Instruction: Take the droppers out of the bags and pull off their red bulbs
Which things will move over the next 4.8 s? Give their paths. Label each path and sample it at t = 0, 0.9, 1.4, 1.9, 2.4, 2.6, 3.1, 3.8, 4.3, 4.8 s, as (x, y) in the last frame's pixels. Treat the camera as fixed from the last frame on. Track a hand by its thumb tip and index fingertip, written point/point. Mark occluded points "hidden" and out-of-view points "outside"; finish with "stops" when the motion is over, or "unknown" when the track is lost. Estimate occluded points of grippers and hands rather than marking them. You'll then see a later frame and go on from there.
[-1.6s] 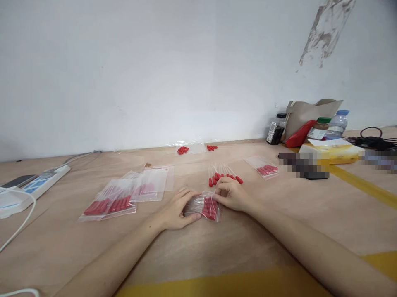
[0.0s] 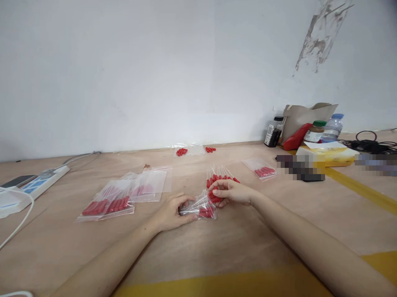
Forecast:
bunch of red-bulb droppers: (213, 196) (231, 170) (227, 175) stops
left hand: (197, 217)/(196, 203) (196, 217)/(196, 203) (197, 217)/(196, 202) (197, 218)/(196, 203) (197, 218)/(196, 203) (196, 218)/(196, 203) (196, 217)/(196, 202) (196, 219)/(204, 201) (197, 228)/(204, 200) unknown
right hand: (212, 192)/(211, 192) (233, 171)/(226, 167) (229, 180)/(220, 178) (226, 180)/(221, 178) (229, 177)/(226, 175) (231, 178)/(228, 174) (230, 180)/(227, 175) (212, 221)/(210, 213) (215, 218)/(211, 211) (214, 217)/(216, 208)

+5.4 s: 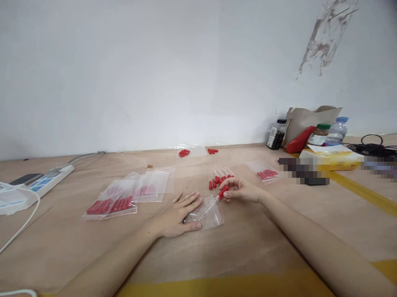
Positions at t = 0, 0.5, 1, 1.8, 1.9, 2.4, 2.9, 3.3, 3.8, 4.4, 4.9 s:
clear zip bag: (203, 214) (202, 214) (197, 213) (157, 182) (157, 182) (158, 185) stops
clear zip bag: (264, 172) (264, 172) (264, 172) (264, 172) (264, 172) (264, 172) (264, 171) (264, 170) (246, 168) (200, 209) (202, 208)
bunch of red-bulb droppers: (221, 194) (234, 161) (210, 179) hidden hidden hidden hidden hidden hidden hidden hidden
red-bulb dropper: hidden hidden hidden (197, 179) (197, 179) (186, 170) (204, 177) stops
right hand: (226, 194)/(221, 189) (239, 160)/(238, 158) (208, 178)/(205, 180) (206, 186)/(207, 184) (206, 186)/(208, 183) (247, 166)/(248, 167) unknown

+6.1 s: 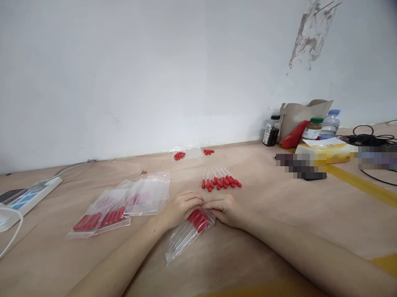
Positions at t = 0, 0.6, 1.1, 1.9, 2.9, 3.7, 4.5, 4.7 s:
clear zip bag: (189, 231) (187, 237) (186, 227) (194, 219) (197, 217) (200, 216) stops
bunch of red-bulb droppers: hidden hidden hidden (197, 212) (204, 210) (210, 204) (216, 178) (216, 179)
left hand: (200, 205)/(204, 207) (203, 213)/(199, 218) (194, 200)/(201, 194) (190, 240)/(193, 204) (196, 232)/(197, 201) stops
right hand: (207, 210)/(201, 211) (206, 213)/(208, 219) (214, 217)/(207, 221) (203, 221)/(198, 215) (207, 218)/(207, 213) (214, 204)/(211, 202) (214, 178)/(211, 179) (213, 181)/(211, 182)

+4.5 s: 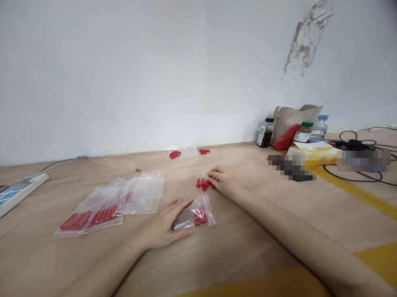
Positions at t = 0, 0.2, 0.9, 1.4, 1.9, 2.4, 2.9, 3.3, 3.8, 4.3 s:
clear zip bag: (194, 214) (194, 214) (194, 214) (192, 217) (195, 224) (196, 224) (192, 218) (190, 214) (189, 217) (194, 216)
bunch of red-bulb droppers: (198, 217) (198, 217) (197, 217) (198, 220) (202, 226) (202, 225) (199, 220) (195, 216) (199, 219) (211, 206)
left hand: (188, 232)/(191, 200) (188, 232)/(191, 200) (189, 234)/(191, 199) (192, 231)/(202, 212) (195, 237)/(207, 220) (195, 238)/(207, 220) (191, 231)/(201, 211) (188, 226)/(195, 204) stops
right hand: (209, 177)/(206, 178) (207, 180)/(205, 181) (219, 171)/(218, 171) (206, 212)/(206, 210) (208, 204)/(207, 201) (203, 207)/(205, 207) (225, 187)/(225, 182) (206, 209)/(206, 209) (206, 230)/(203, 219) (212, 211)/(208, 202)

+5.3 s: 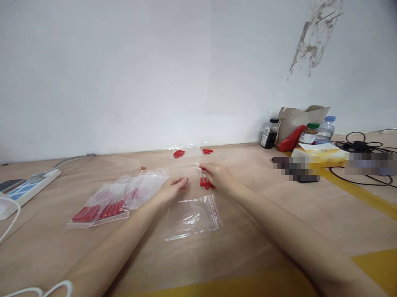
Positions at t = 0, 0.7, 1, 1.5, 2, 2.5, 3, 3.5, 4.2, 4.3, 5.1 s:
clear zip bag: (193, 217) (193, 217) (193, 217) (193, 217) (196, 224) (150, 188) (150, 193) stops
clear zip bag: (94, 206) (94, 206) (94, 206) (94, 206) (94, 206) (94, 206) (93, 209) (151, 180) (198, 220) (197, 224) (194, 234)
bunch of red-bulb droppers: (204, 174) (197, 180) (201, 180) stops
left hand: (189, 179)/(190, 180) (195, 173)/(195, 175) (199, 178)/(196, 173) (197, 175)/(195, 173) (208, 206)/(207, 199) (150, 176)/(142, 171) (109, 192)/(94, 196) (147, 170)/(132, 161) (184, 226)/(180, 208) (179, 236)/(179, 214) (206, 210)/(212, 208)
right hand: (204, 171)/(199, 169) (203, 183)/(204, 184) (220, 193)/(219, 195) (217, 195)/(222, 203) (211, 210)/(215, 210) (214, 208)/(214, 205) (215, 208)/(214, 205) (211, 206)/(212, 202) (212, 202)/(214, 203) (211, 205)/(211, 204) (207, 213)/(208, 195)

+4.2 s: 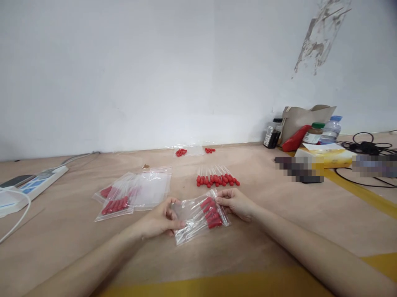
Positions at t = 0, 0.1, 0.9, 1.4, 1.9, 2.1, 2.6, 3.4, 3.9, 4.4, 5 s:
clear zip bag: (200, 216) (198, 220) (195, 230) (195, 231) (193, 228) (193, 229) (193, 236) (196, 236) (197, 238) (198, 231) (204, 218)
left hand: (186, 222)/(182, 205) (180, 232)/(180, 210) (208, 207)/(213, 206) (206, 207)/(206, 208) (200, 201)/(206, 202) (203, 206)/(208, 205) (208, 214)/(201, 218) (204, 209)/(209, 209) (206, 209)/(207, 211) (201, 205)/(208, 201) (196, 233)/(206, 203)
right hand: (214, 200)/(215, 201) (212, 203)/(213, 201) (208, 210)/(209, 193) (208, 203)/(209, 194) (213, 208)/(208, 208) (214, 207)/(209, 210) (213, 210)/(218, 217) (216, 208)/(210, 211) (214, 210)/(213, 214) (220, 212)/(218, 216) (211, 210)/(206, 209)

